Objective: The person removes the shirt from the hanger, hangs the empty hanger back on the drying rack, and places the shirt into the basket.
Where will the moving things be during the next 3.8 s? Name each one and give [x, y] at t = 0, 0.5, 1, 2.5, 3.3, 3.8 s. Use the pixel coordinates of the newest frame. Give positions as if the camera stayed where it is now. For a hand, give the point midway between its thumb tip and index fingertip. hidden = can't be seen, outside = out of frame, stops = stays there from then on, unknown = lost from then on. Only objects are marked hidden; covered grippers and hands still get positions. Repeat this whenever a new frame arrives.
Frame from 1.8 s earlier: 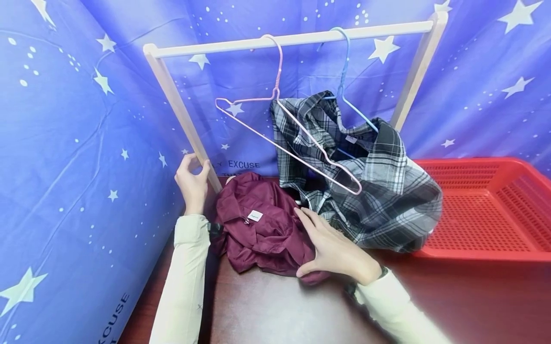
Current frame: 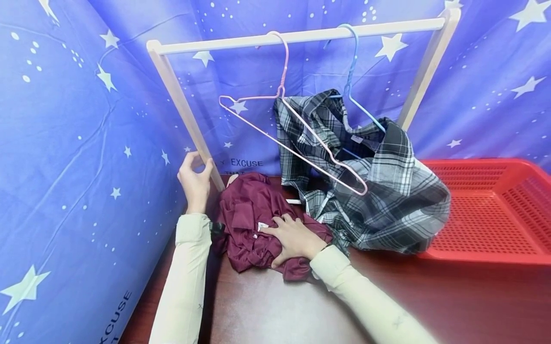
maroon shirt: [265, 227] [265, 233] [271, 240] [318, 259] [346, 269] [371, 272]
right hand: [272, 249] [278, 250] [282, 251] [339, 256] [391, 267] [430, 271]

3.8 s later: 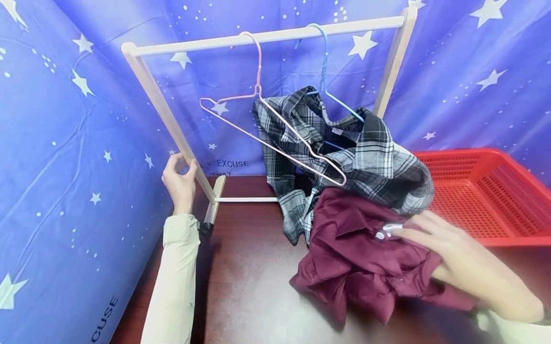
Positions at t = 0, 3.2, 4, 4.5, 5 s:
maroon shirt: [368, 258] [477, 191] [461, 234] [460, 237] [456, 236]
right hand: [420, 250] [518, 153] [468, 201] [462, 209] [476, 202]

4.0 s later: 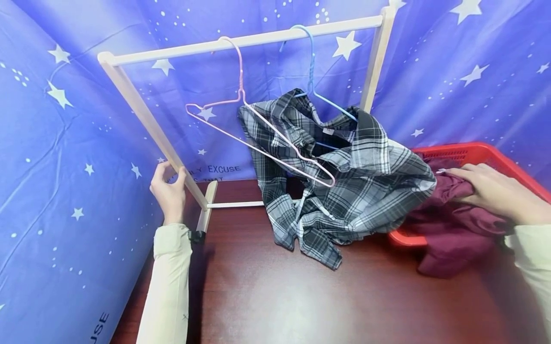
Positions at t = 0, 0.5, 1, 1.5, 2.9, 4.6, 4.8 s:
maroon shirt: [456, 220] [455, 222] [453, 223] [453, 223] [473, 210] [468, 206] [456, 206]
right hand: [458, 187] [453, 195] [467, 187] [458, 213] [468, 215] [452, 208] [450, 204]

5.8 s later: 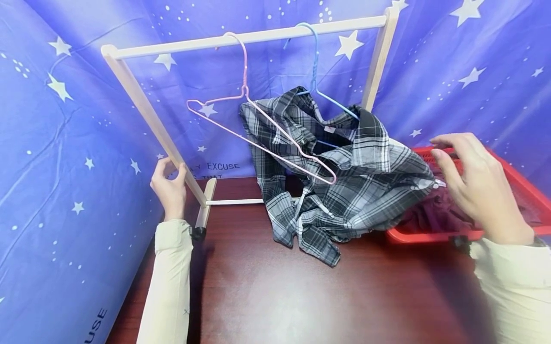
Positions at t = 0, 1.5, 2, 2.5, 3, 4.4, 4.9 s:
gray plaid shirt: [332, 176] [332, 175] [330, 168] [328, 167] [318, 181] [306, 199] [301, 203]
blue wire hanger: [315, 108] [315, 108] [323, 95] [324, 100] [321, 123] [297, 164] [285, 186]
left hand: [185, 161] [185, 161] [184, 160] [181, 149] [181, 149] [176, 159] [217, 184]
right hand: [441, 147] [383, 137] [393, 130] [394, 134] [384, 152] [350, 197] [341, 209]

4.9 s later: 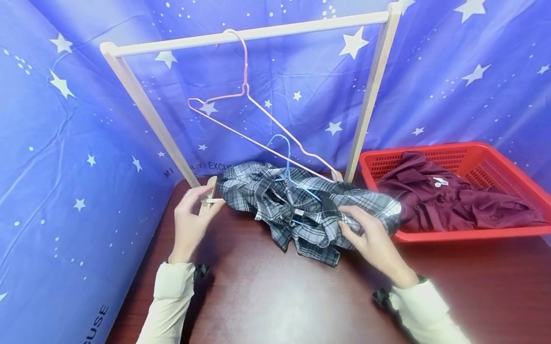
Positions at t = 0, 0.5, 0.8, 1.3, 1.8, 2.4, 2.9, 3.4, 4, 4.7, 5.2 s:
gray plaid shirt: [306, 209] [299, 211] [299, 212] [297, 214] [296, 216] [296, 216] [294, 215] [290, 213] [288, 214] [286, 216] [283, 216]
blue wire hanger: [289, 193] [283, 200] [281, 202] [271, 208] [270, 208] [267, 208] [264, 206] [257, 202] [251, 199] stops
left hand: [223, 194] [252, 199] [253, 199] [258, 200] [262, 197] [269, 192] [266, 190] [256, 188] [249, 187] [245, 185] [243, 185]
right hand: [347, 217] [342, 222] [339, 223] [333, 224] [331, 221] [327, 224] [308, 219] [319, 220] [331, 219] stops

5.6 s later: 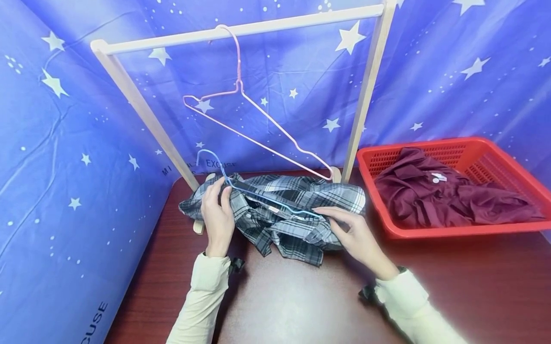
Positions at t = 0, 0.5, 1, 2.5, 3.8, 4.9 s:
blue wire hanger: [239, 194] [239, 194] [240, 195] [243, 194] [259, 205] [281, 197]
left hand: [233, 182] [232, 182] [235, 182] [236, 180] [252, 190] [246, 193]
right hand: [328, 216] [326, 215] [331, 214] [338, 203] [325, 205] [356, 198]

